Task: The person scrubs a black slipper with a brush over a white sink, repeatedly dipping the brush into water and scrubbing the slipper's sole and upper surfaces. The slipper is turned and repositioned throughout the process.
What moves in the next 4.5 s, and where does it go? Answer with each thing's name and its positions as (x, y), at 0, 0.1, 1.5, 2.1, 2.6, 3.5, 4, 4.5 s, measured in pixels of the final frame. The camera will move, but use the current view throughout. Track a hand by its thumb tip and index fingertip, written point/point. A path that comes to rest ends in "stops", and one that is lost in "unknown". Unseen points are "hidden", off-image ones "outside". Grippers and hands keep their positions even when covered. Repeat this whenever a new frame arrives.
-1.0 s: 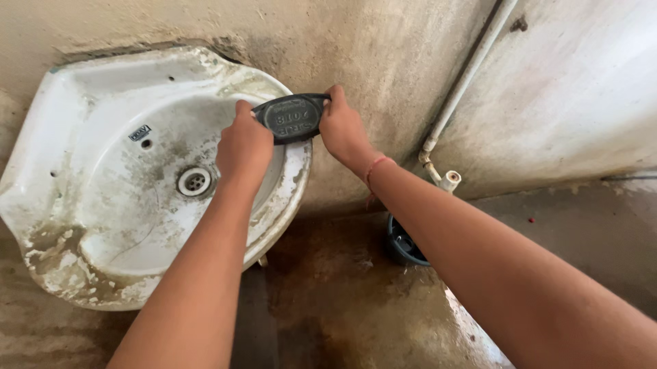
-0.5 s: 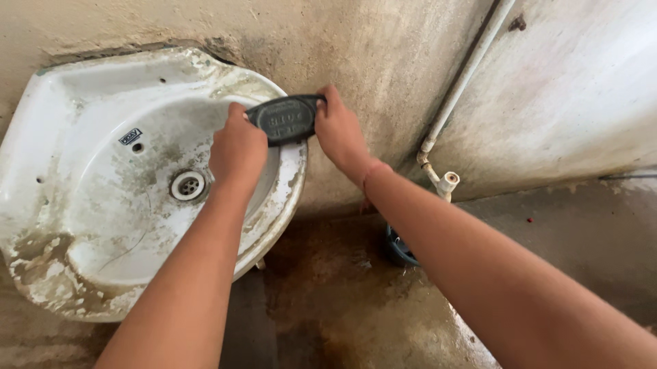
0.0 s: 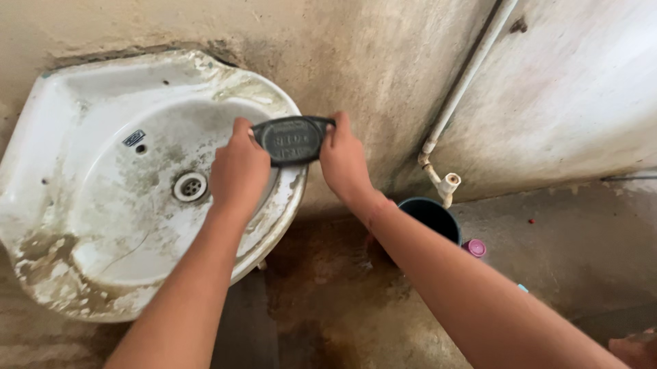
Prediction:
black oval scrub brush: (292, 140) (287, 132) (292, 166) (288, 119) (283, 107) (278, 103) (287, 149) (275, 95)
left hand: (250, 140)/(250, 129) (249, 131)/(248, 121) (251, 167)/(246, 164) (253, 117)/(239, 119) (248, 110)/(234, 114) (241, 100)/(229, 109) (245, 146)/(238, 154) (236, 93)/(226, 103)
right hand: (329, 126)/(329, 123) (327, 115)/(326, 113) (330, 145)/(328, 141) (325, 98)/(322, 99) (318, 87)/(317, 86) (316, 84)/(314, 84) (326, 128)/(323, 129) (309, 72)/(309, 72)

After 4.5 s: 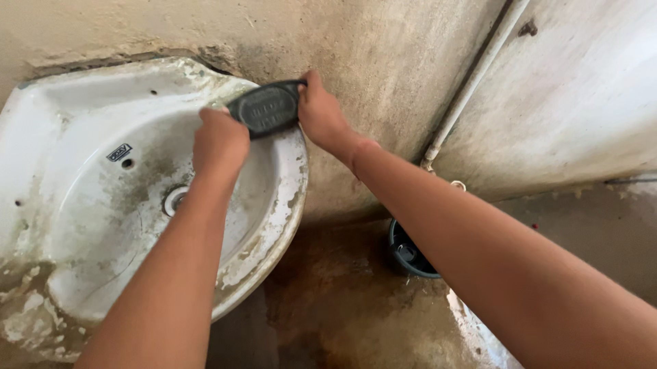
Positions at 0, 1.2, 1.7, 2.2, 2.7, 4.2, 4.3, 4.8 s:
black oval scrub brush: (266, 110) (179, 241) (180, 256) (174, 266) (184, 246) (170, 223) (172, 235) (173, 215)
left hand: (225, 109)/(215, 118) (180, 263)/(169, 255) (178, 275)/(175, 268) (168, 285)/(159, 285) (179, 274)/(168, 264) (173, 247)/(162, 229) (173, 261)/(165, 256) (181, 247)/(166, 233)
right hand: (301, 85)/(302, 85) (202, 253)/(203, 238) (203, 265)/(207, 249) (199, 275)/(201, 252) (207, 264)/(213, 244) (190, 243)/(189, 221) (195, 257)/(190, 240) (196, 230)/(195, 213)

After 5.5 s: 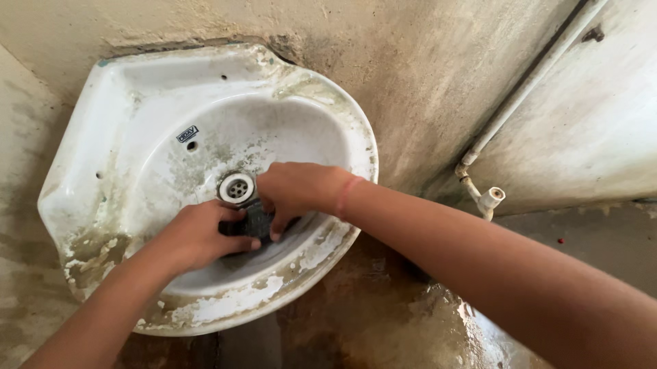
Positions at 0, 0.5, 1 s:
black oval scrub brush: (254, 219) (242, 147) (240, 146)
left hand: (255, 245)/(243, 223) (221, 151)/(220, 135) (236, 170)/(227, 145)
right hand: (279, 238)/(276, 216) (260, 131)/(255, 129) (268, 164)/(261, 146)

